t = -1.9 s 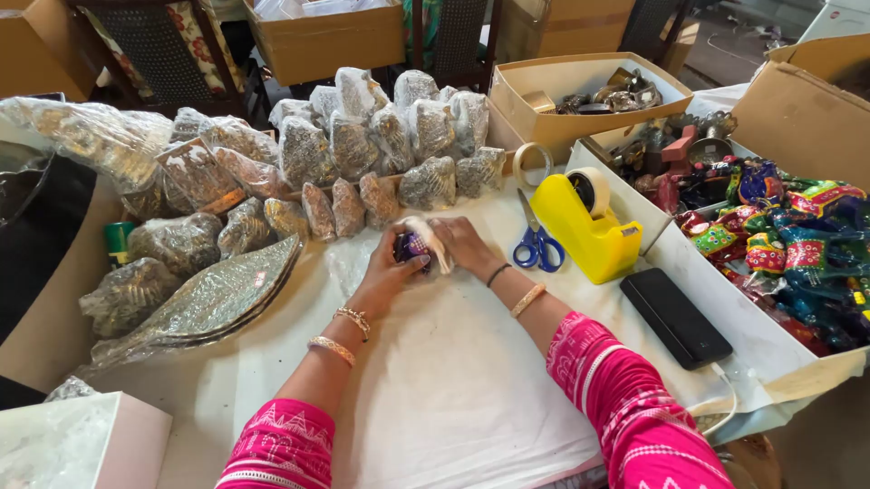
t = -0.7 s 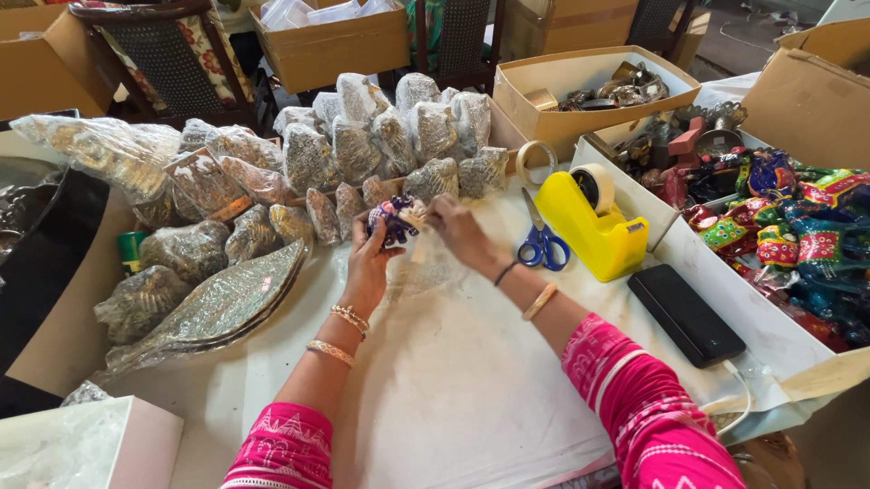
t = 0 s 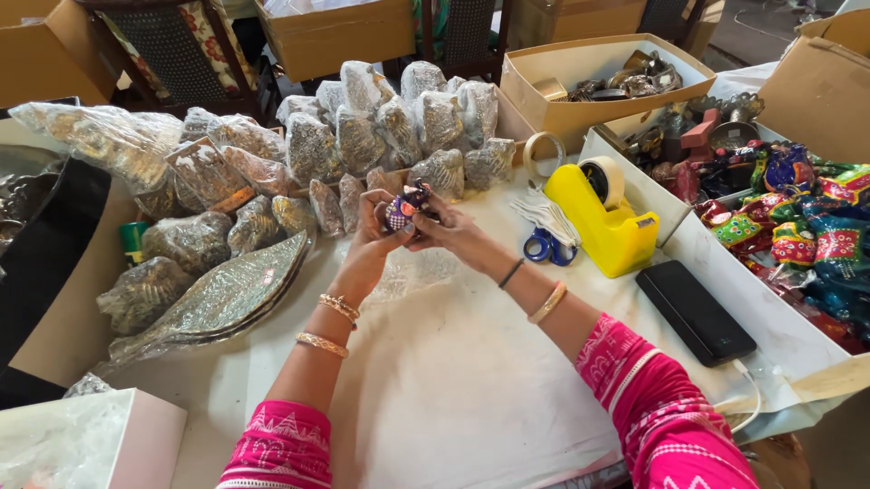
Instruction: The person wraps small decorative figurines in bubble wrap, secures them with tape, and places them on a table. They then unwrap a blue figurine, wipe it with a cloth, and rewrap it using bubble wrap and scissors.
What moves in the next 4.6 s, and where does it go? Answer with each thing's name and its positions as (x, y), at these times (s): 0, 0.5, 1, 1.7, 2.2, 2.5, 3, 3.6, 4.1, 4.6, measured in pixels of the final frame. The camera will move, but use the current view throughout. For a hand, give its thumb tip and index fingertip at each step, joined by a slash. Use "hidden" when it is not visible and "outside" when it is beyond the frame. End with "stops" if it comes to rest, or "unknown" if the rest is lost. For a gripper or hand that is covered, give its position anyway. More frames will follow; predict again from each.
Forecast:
small dark blue painted elephant figurine: (405, 209) (411, 244) (422, 252) (426, 254) (433, 252) (433, 251) (432, 249) (435, 252) (427, 254) (425, 252)
clear bubble wrap sheet: (411, 269) (408, 265) (407, 268) (405, 262) (426, 256) (431, 259) (434, 256) (445, 254) (436, 260) (433, 266)
left hand: (411, 229)/(393, 199) (385, 280)/(372, 237) (378, 276)/(356, 226) (392, 237)/(385, 211) (410, 235)/(409, 216) (425, 246)/(415, 230) (433, 252)/(428, 239) (436, 256)/(429, 239) (427, 248)/(411, 228) (428, 261)/(411, 223)
right hand: (416, 224)/(406, 198) (425, 257)/(419, 238) (426, 282)/(413, 247) (435, 280)/(421, 238) (438, 278)/(430, 237) (444, 270)/(430, 221) (453, 265)/(431, 222) (464, 232)/(474, 227) (428, 235)/(431, 228) (430, 248)/(413, 230)

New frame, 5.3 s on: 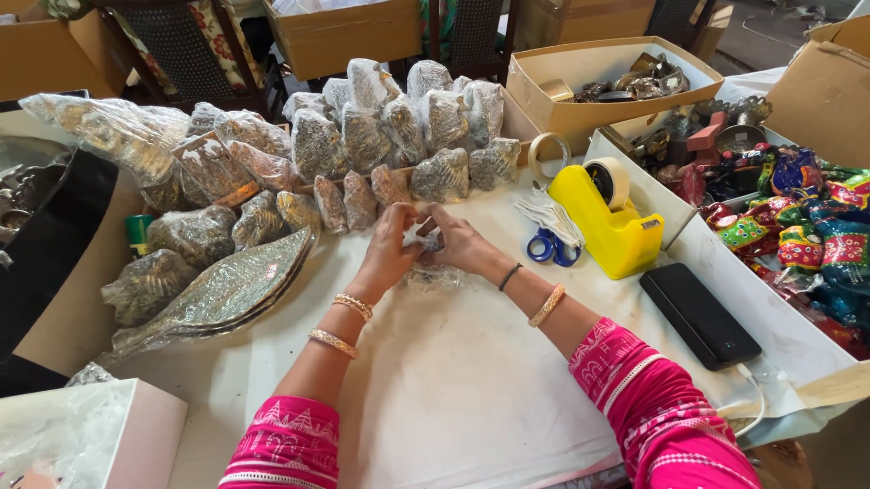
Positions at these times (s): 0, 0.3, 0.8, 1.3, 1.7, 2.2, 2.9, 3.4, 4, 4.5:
small dark blue painted elephant figurine: (424, 246) (421, 250) (420, 260) (420, 263) (420, 264) (422, 266) (422, 265) (421, 262) (421, 264) (426, 259)
left hand: (418, 244)/(413, 215) (401, 226)/(381, 219) (411, 243)/(405, 253) (407, 252)/(410, 249) (409, 249)/(418, 234) (411, 250)/(415, 225) (403, 251)/(401, 221) (400, 244)/(393, 239) (406, 249)/(407, 232) (412, 247)/(423, 238)
right hand: (420, 260)/(422, 222) (424, 264)/(421, 223) (431, 274)/(415, 236) (433, 281)/(415, 238) (433, 282)/(418, 244) (436, 280)/(418, 245) (435, 279)/(413, 230) (434, 280)/(414, 246) stops

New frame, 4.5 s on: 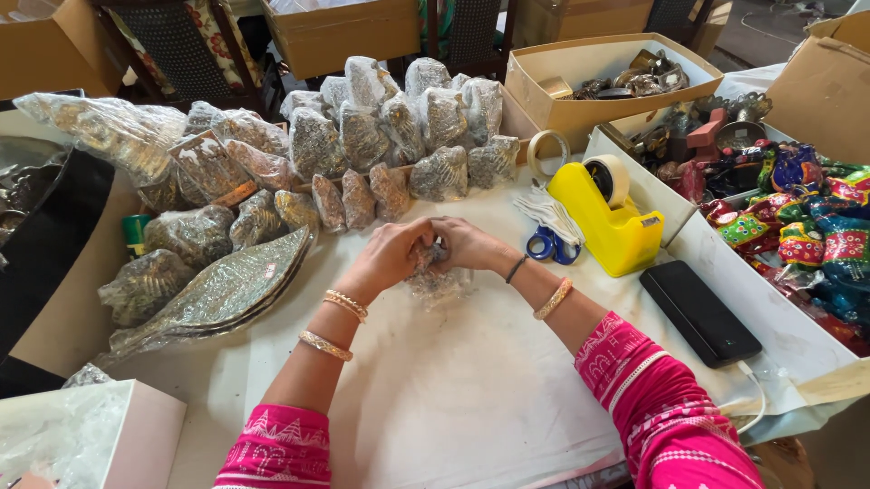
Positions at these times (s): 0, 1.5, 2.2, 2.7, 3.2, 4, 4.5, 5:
small dark blue painted elephant figurine: (428, 257) (435, 255) (436, 245) (438, 245) (443, 247) (445, 253) stops
clear bubble wrap sheet: (435, 274) (443, 267) (443, 255) (444, 255) (447, 256) stops
left hand: (414, 245)/(425, 236) (441, 262)/(440, 237) (440, 259)/(423, 221) (440, 259)/(422, 232) (441, 258)/(436, 232) (440, 257)/(432, 234) (443, 252)/(438, 229) (444, 257)/(448, 238)
right hand: (432, 273)/(423, 243) (456, 249)/(444, 219) (453, 253)/(449, 229) (444, 226)/(445, 212) (449, 236)/(427, 212) (450, 233)/(448, 227) (453, 237)/(447, 232) (446, 233)/(438, 228)

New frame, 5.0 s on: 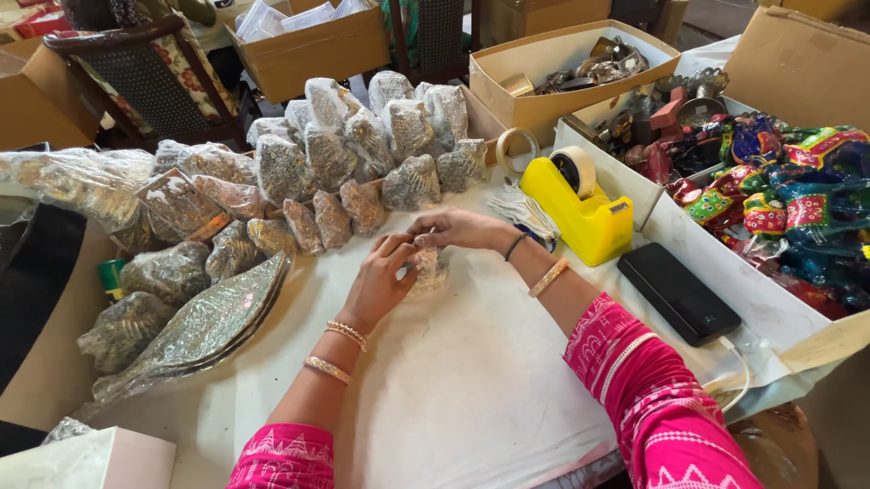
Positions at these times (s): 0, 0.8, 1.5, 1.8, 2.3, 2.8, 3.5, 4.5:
small dark blue painted elephant figurine: (420, 264) (420, 262) (414, 253) (411, 252) stops
strip of clear tape: hidden hidden hidden hidden (601, 172) (596, 183) (610, 185) (619, 203)
left hand: (417, 267)/(418, 248) (413, 256)/(415, 241) (412, 257)/(410, 236) (408, 258)/(405, 238) (401, 256)/(401, 236) stops
right hand: (418, 243)/(411, 239) (417, 249)/(407, 238) (439, 228)/(430, 208) (547, 145)/(551, 143) (606, 178)/(614, 178) (607, 187)/(610, 182) (616, 182)/(631, 162) (620, 203)/(636, 199)

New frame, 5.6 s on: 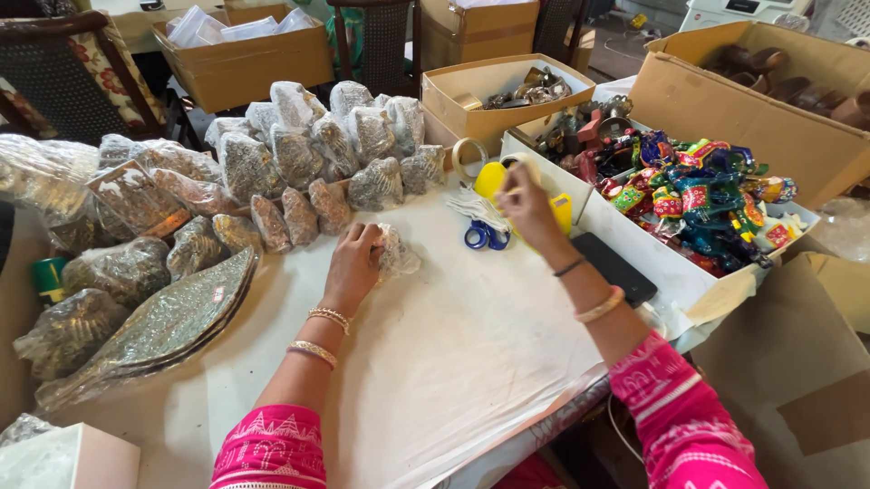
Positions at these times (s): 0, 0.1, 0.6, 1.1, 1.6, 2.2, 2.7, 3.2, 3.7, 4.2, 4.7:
small dark blue painted elephant figurine: (387, 249) (387, 247) (389, 250) (389, 248) (391, 245) (385, 241) (378, 244) (374, 246) (372, 235) (375, 247) (368, 248)
clear bubble wrap sheet: (396, 254) (395, 253) (397, 255) (396, 253) (397, 252) (389, 249) (377, 250) (371, 257) (370, 246) stops
strip of clear tape: (498, 198) (454, 205) (385, 226) (384, 230) (388, 235) hidden hidden hidden hidden hidden hidden
left hand: (377, 249)/(378, 235) (377, 249)/(377, 235) (377, 250)/(377, 238) (376, 250)/(376, 222) (379, 246)/(376, 236) (380, 255)/(379, 226) (370, 241)/(357, 226) (361, 244)/(354, 230) (353, 241)/(353, 243) (350, 234)/(346, 232) (357, 248)/(354, 241)
right hand: (500, 194)/(506, 187) (454, 204)/(459, 195) (381, 224)/(386, 213) (383, 232)/(384, 220) (389, 235)/(383, 226) (399, 245)/(385, 220) (387, 261)/(382, 236) (382, 265)/(373, 234) (385, 249)/(371, 219) (385, 254)/(382, 237) (374, 253)/(386, 235)

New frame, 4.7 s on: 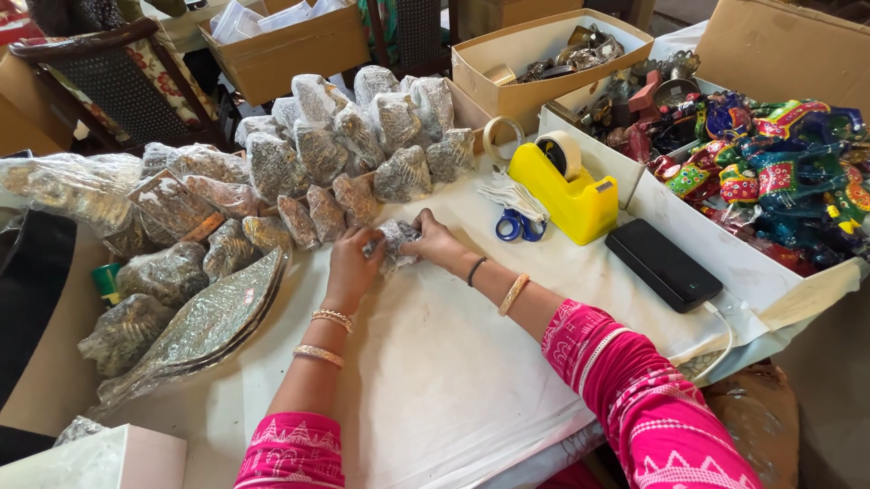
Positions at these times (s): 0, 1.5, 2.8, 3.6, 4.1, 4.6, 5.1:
left hand: (381, 243)/(378, 236) (386, 244)/(381, 235) (389, 239)/(391, 219) (395, 234)/(392, 232) (397, 231)/(393, 231) (388, 243)/(384, 244) (387, 232)/(381, 231)
right hand: (401, 247)/(414, 227) (399, 253)/(400, 232) (415, 236)/(404, 236) (403, 228)/(400, 222) (399, 236)/(405, 232) (406, 238)/(406, 224) (405, 231)/(405, 211)

